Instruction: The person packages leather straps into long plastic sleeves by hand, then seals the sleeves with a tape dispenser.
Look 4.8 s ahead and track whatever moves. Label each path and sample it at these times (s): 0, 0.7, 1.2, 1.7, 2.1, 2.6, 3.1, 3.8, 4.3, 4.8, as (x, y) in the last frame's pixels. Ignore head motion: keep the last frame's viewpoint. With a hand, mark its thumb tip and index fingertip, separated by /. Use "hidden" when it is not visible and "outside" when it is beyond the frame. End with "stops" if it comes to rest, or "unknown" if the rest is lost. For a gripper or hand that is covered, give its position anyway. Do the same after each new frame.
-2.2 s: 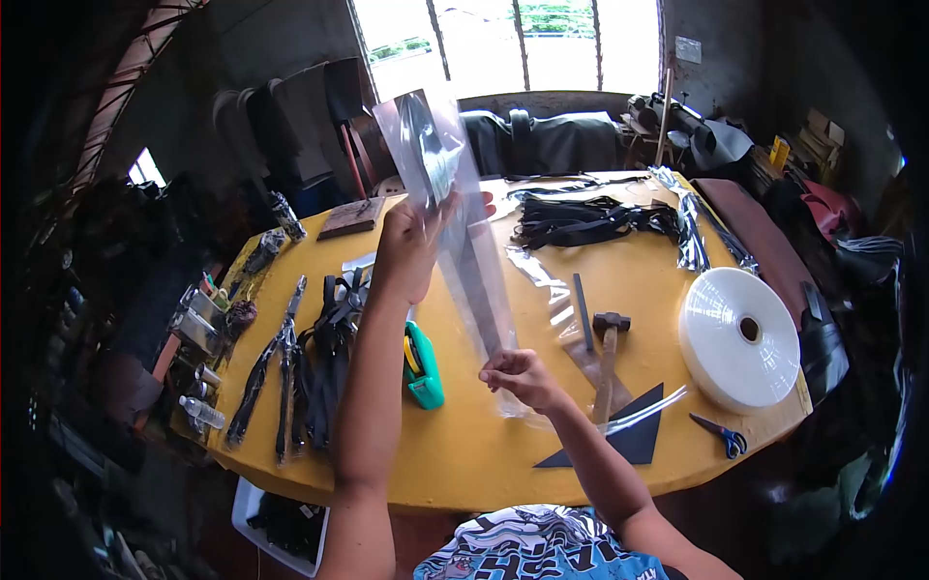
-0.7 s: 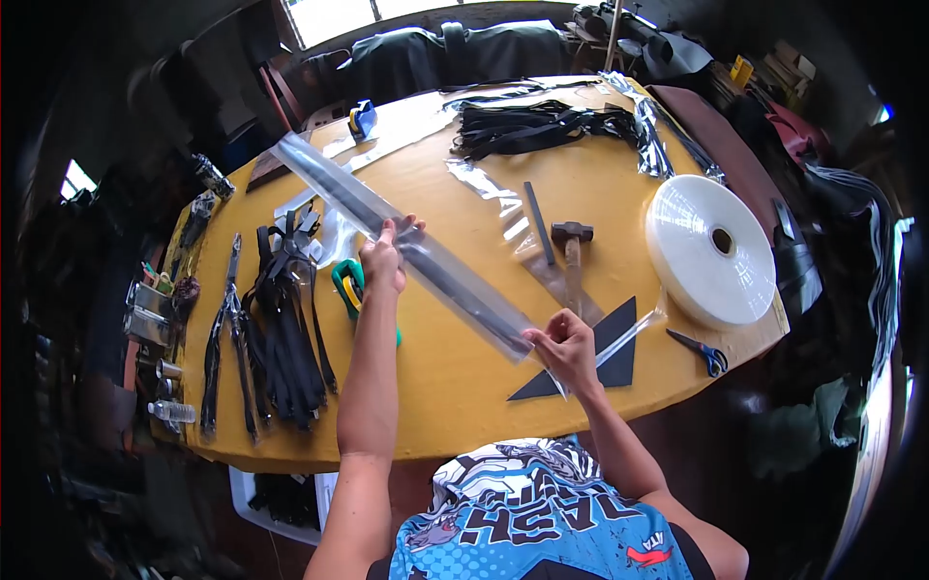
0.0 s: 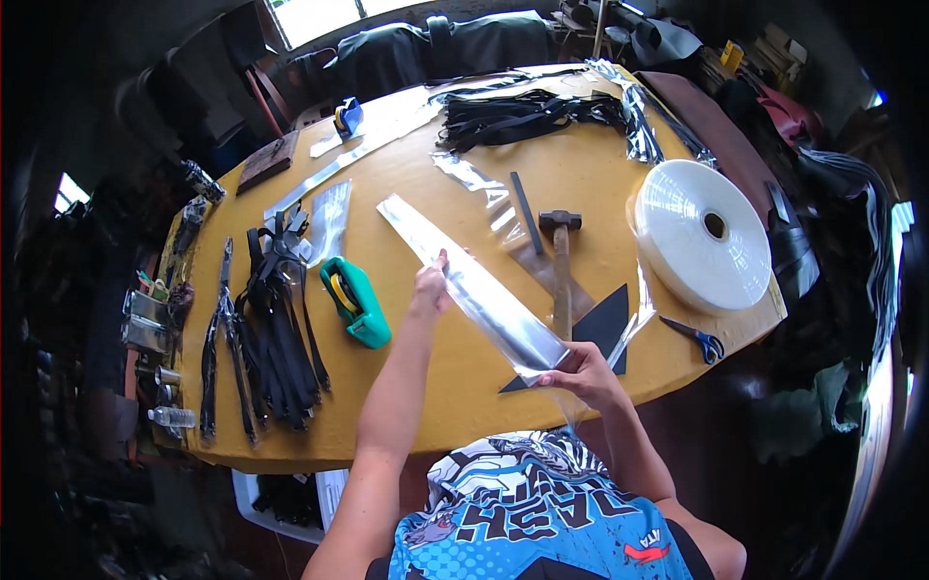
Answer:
long folded clear plastic sleeve: (467, 287) (425, 266) (425, 309) (292, 242) (340, 224) (371, 204) (363, 233) (332, 222) (295, 245) (375, 240)
left hand: (441, 251)/(455, 253) (502, 318)/(519, 293) (345, 287)/(342, 239) (228, 57)/(254, 51) (274, 48)/(298, 30) (327, 241)/(404, 213) (412, 295)/(431, 285) (351, 232)/(366, 221) (320, 270)/(331, 263) (386, 295)/(397, 296)
right hand: (539, 381)/(533, 357) (529, 363)/(536, 346) (461, 369)/(457, 320) (490, 336)/(515, 279) (467, 366)/(470, 364) (463, 366)/(465, 369) (468, 386)/(483, 388) (521, 354)/(527, 341) (520, 399)/(526, 371) (462, 351)/(469, 317)

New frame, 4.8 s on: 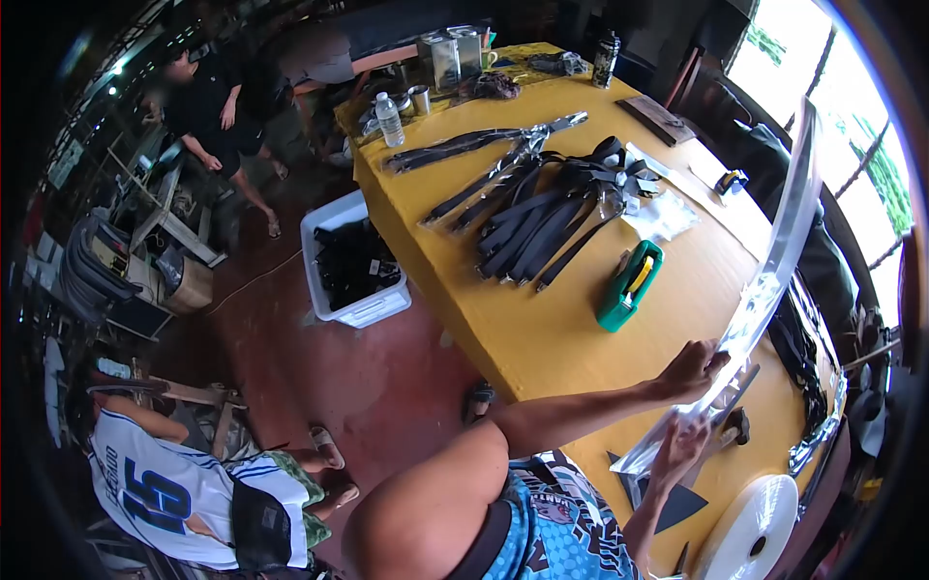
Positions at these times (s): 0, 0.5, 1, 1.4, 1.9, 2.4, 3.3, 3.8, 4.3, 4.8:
long folded clear plastic sleeve: (748, 319) (706, 353) (674, 384) (661, 383) (664, 397) (670, 420) (674, 393) (695, 402) stops
left hand: (726, 354)/(719, 358) (707, 360)/(710, 363) (677, 382)/(682, 389) (663, 383)/(670, 390) (663, 395)/(670, 400) (665, 405)/(660, 411) (664, 448)/(665, 452) (681, 434)/(683, 435) stops
right hand: (674, 423)/(699, 414) (669, 491)/(666, 494) (644, 506)/(653, 511) (657, 507)/(665, 509) (642, 528)/(646, 519) (654, 541)/(656, 530) (670, 520)/(682, 512) (677, 529)/(681, 534) (695, 495)/(690, 489) (686, 494)/(680, 496)

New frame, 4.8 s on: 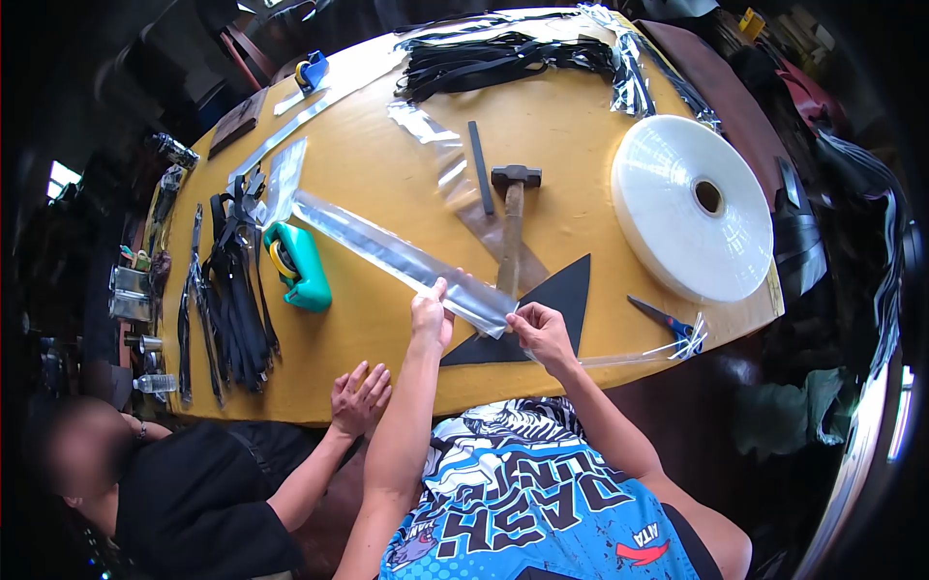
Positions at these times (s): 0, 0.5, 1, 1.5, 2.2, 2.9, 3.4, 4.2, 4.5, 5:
long folded clear plastic sleeve: (406, 264) (406, 265) (389, 269) (378, 265) (384, 291) (383, 282) (380, 278) (399, 274) (400, 270) (386, 274)
left hand: (441, 279)/(451, 273) (457, 294)/(474, 293) (462, 304)/(468, 303) (438, 309)/(445, 306) (451, 307)/(454, 305) (459, 338)/(464, 340) (457, 331)/(461, 329) (451, 301)/(464, 301) (449, 351)/(413, 310) (431, 300)/(454, 266)
right hand: (509, 317)/(512, 321) (508, 319)/(512, 324) (509, 353)/(511, 327) (726, 310)/(739, 314) (864, 417)/(876, 412) (430, 268)/(415, 229) (500, 298)/(491, 292) (490, 345)/(496, 336) (486, 340)/(500, 338) (479, 348)/(478, 342)

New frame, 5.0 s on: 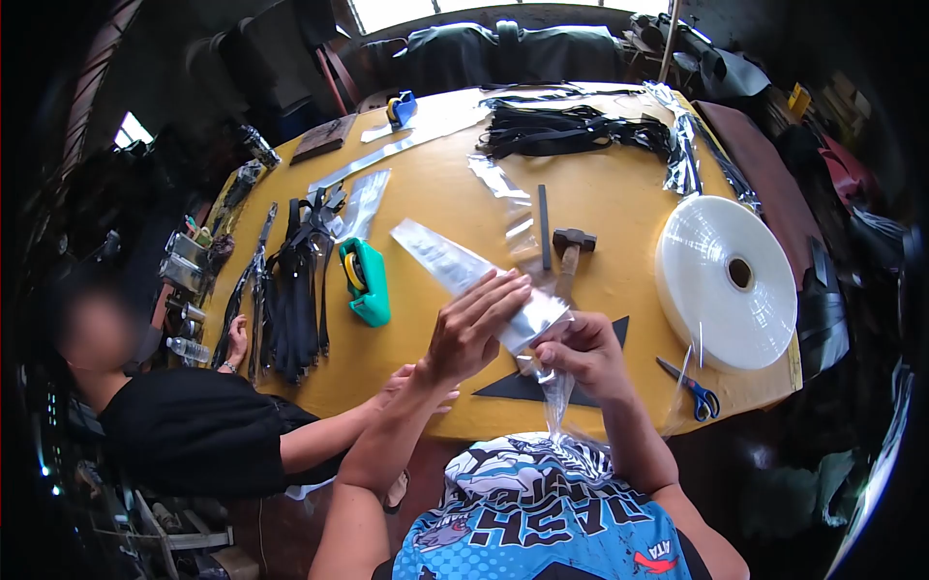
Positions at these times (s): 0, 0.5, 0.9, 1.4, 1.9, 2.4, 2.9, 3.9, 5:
long folded clear plastic sleeve: (476, 283) (350, 162) (527, 34) (356, 154) (392, 164) (403, 166) (385, 123) (300, 92) (424, 122)
left hand: (502, 313)/(527, 287) (341, 131)/(353, 121) (327, 64)/(324, 63) (297, 34)/(324, 18) (354, 145)/(407, 136) (455, 246)/(472, 241) (410, 142)/(435, 141) (314, 73)/(357, 73) (463, 171)/(488, 171)
right hand: (537, 349)/(536, 346) (498, 318)/(497, 313) (513, 277)/(513, 279) (483, 305)/(482, 306) (470, 295)/(471, 304) (475, 288)/(481, 299) (500, 317)/(499, 308) (575, 238)/(581, 237) (502, 286)/(540, 251)

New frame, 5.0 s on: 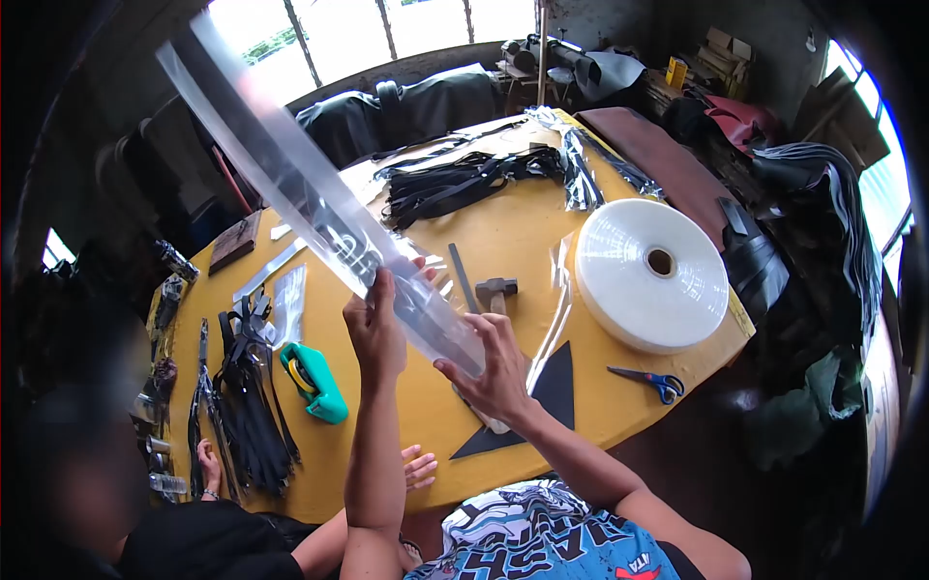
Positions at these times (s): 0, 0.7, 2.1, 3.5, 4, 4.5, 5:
long folded clear plastic sleeve: (334, 232) (395, 332) (442, 371) (428, 340) (375, 253) (346, 250) (334, 240)
left hand: (381, 273)/(403, 264) (400, 330)/(413, 325) (417, 356)/(428, 347) (492, 362)/(500, 336) (328, 138)/(342, 120) (275, 125)/(286, 119) (282, 170)/(309, 150)
right hand: (445, 365)/(469, 323) (502, 396)/(511, 388) (557, 409)/(547, 372) (522, 374)/(519, 370) (457, 180)/(473, 199) (394, 317)/(421, 320) (400, 315)/(412, 324)

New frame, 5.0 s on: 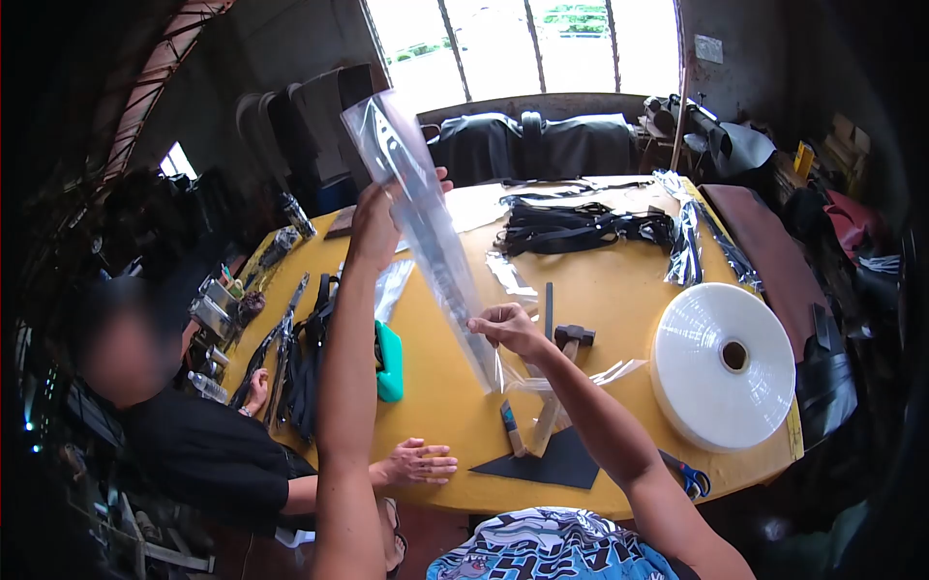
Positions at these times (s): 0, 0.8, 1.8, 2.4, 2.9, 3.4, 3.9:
long folded clear plastic sleeve: (431, 244) (434, 240) (384, 214) (467, 212) (486, 261) (488, 352) (517, 385)
left hand: (401, 177)/(427, 167) (471, 313)/(485, 313) (379, 200)/(392, 184) (471, 210)/(484, 201) (490, 260)/(507, 255) (460, 315)/(475, 311) (487, 351)/(487, 350)
right hand: (469, 323)/(478, 336) (478, 359)/(488, 374) (618, 239)/(619, 230) (600, 436)/(608, 434) (538, 351)/(543, 346) (583, 434)/(594, 433) (584, 451)/(585, 451)

